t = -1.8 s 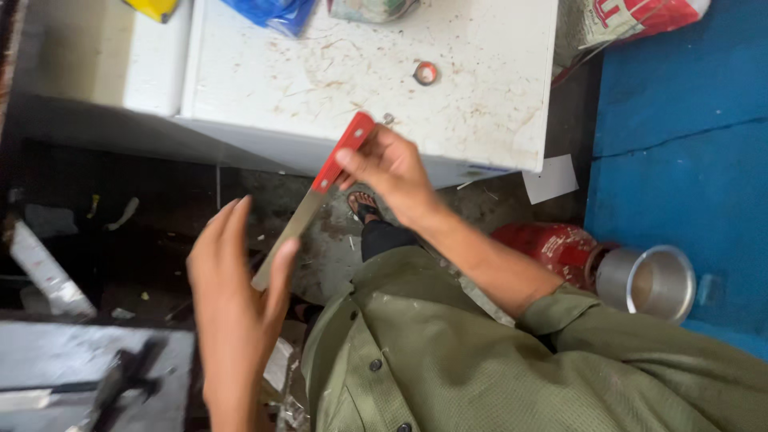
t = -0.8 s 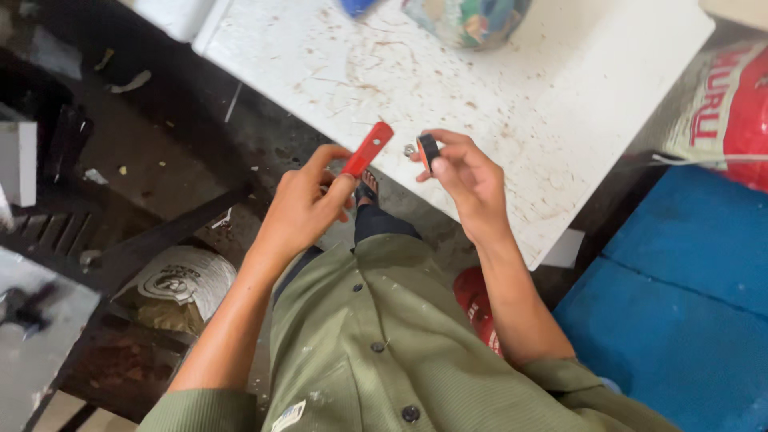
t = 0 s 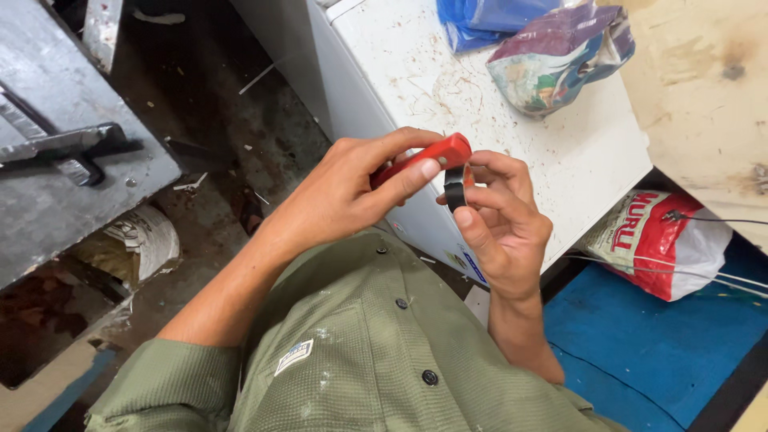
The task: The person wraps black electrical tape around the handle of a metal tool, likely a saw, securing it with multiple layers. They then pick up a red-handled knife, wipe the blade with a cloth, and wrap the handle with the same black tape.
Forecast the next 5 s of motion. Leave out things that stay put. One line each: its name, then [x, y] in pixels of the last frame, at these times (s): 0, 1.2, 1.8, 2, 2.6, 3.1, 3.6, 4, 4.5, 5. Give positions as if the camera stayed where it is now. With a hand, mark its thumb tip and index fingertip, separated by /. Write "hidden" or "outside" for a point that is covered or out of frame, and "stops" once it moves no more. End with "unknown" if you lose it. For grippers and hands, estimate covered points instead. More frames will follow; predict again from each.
red-handled serrated knife: [370, 185] [362, 169] [359, 178] [358, 181] [357, 194] [380, 148] [378, 153] [396, 157] [401, 150] [372, 142]
roll of black electrical tape: [458, 188] [460, 185] [453, 182] [447, 186] [458, 164] [470, 147] [466, 165] [481, 160] [477, 113] [466, 125]
left hand: [436, 167]/[447, 141] [430, 166]/[447, 116] [433, 167]/[441, 137] [432, 174]/[438, 131] [429, 198]/[437, 159] [393, 129]/[408, 126] [400, 119]/[424, 134] [422, 139]/[430, 163] [415, 118]/[420, 131] [383, 138]/[372, 131]
right hand: [461, 211]/[457, 192] [437, 217]/[463, 198] [439, 207]/[455, 196] [443, 196]/[443, 182] [487, 180]/[434, 143] [483, 170]/[462, 150] [466, 189]/[451, 169] [484, 169]/[471, 161] [444, 127]/[466, 111] [456, 151]/[457, 141]

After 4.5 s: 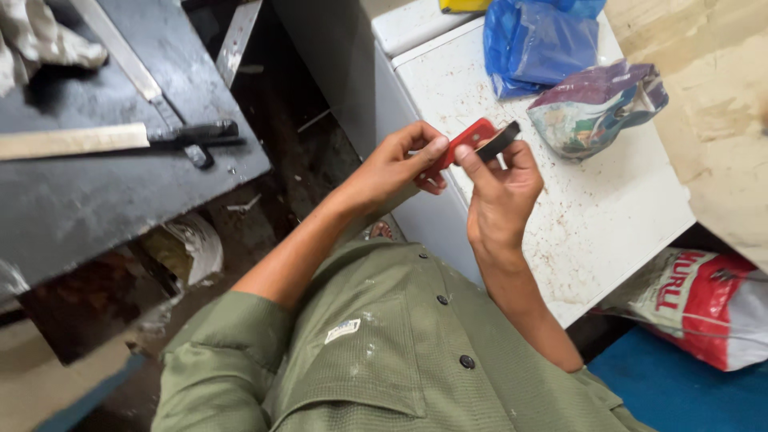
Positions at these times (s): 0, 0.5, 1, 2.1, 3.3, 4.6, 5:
red-handled serrated knife: [427, 169] [403, 162] [413, 163] [394, 163] [408, 180] [406, 187] [405, 188]
roll of black electrical tape: [496, 143] [485, 152] [447, 192] [451, 200] [429, 206] [425, 201] [422, 207]
left hand: [443, 142]/[445, 155] [413, 158]/[403, 153] [423, 160]/[428, 155] [392, 148]/[389, 141] [415, 190]/[405, 178] [423, 182]/[407, 173] [419, 181]/[397, 186]
right hand: [466, 152]/[486, 140] [476, 173]/[476, 166] [443, 202]/[441, 205] [443, 208]/[440, 216] [421, 214]/[419, 221] [427, 203]/[414, 220] [468, 184]/[414, 195]

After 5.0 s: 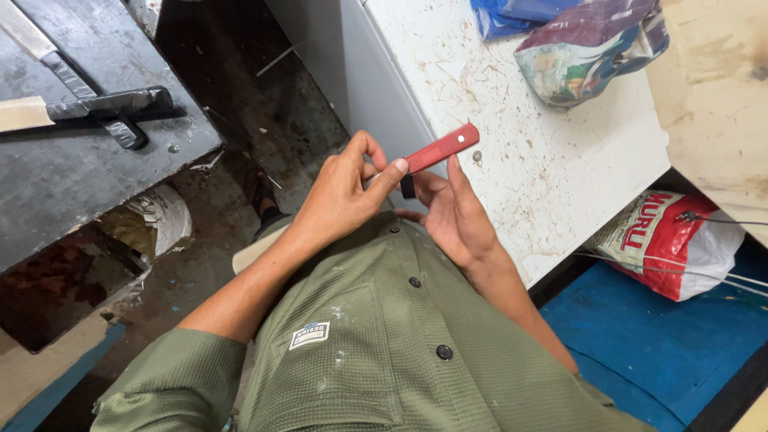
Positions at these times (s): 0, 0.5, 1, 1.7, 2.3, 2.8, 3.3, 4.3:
red-handled serrated knife: [388, 172] [394, 189] [371, 192] [388, 173] [395, 205] [398, 197] [379, 169] [400, 209]
roll of black electrical tape: [409, 186] [414, 163] [403, 159] [419, 194] [413, 191] [432, 160] [422, 169] [429, 182]
left hand: [404, 164]/[379, 168] [418, 186]/[399, 163] [407, 188]/[388, 166] [393, 160]/[367, 143] [423, 206]/[404, 177] [427, 204]/[401, 169] [403, 174]/[383, 167] [421, 227]/[403, 204]
right hand: [461, 161]/[401, 171] [500, 101]/[416, 163] [414, 184]/[418, 183] [417, 213]/[415, 201] [427, 230]/[404, 188] [507, 164]/[424, 154] [428, 200]/[428, 189] [442, 194]/[432, 195]

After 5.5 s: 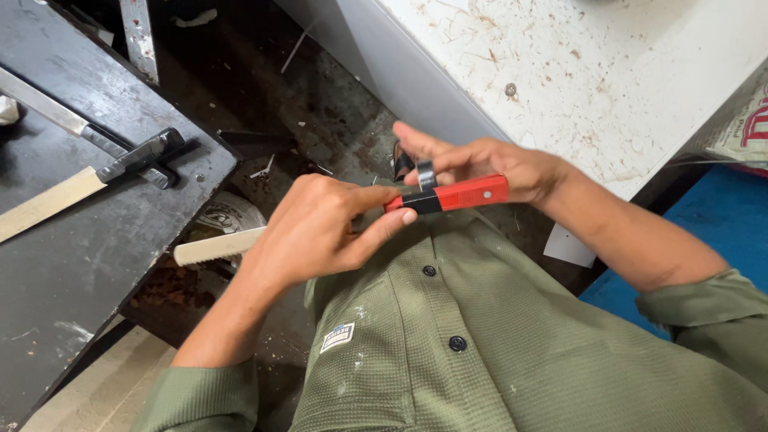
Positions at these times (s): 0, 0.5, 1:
red-handled serrated knife: [383, 208] [362, 190] [374, 192]
roll of black electrical tape: [426, 175] [443, 154] [445, 187]
left hand: [412, 222]/[403, 201] [394, 191]/[366, 191] [398, 198]/[384, 189]
right hand: [467, 193]/[439, 187] [479, 172]/[457, 173] [485, 174]/[439, 171]

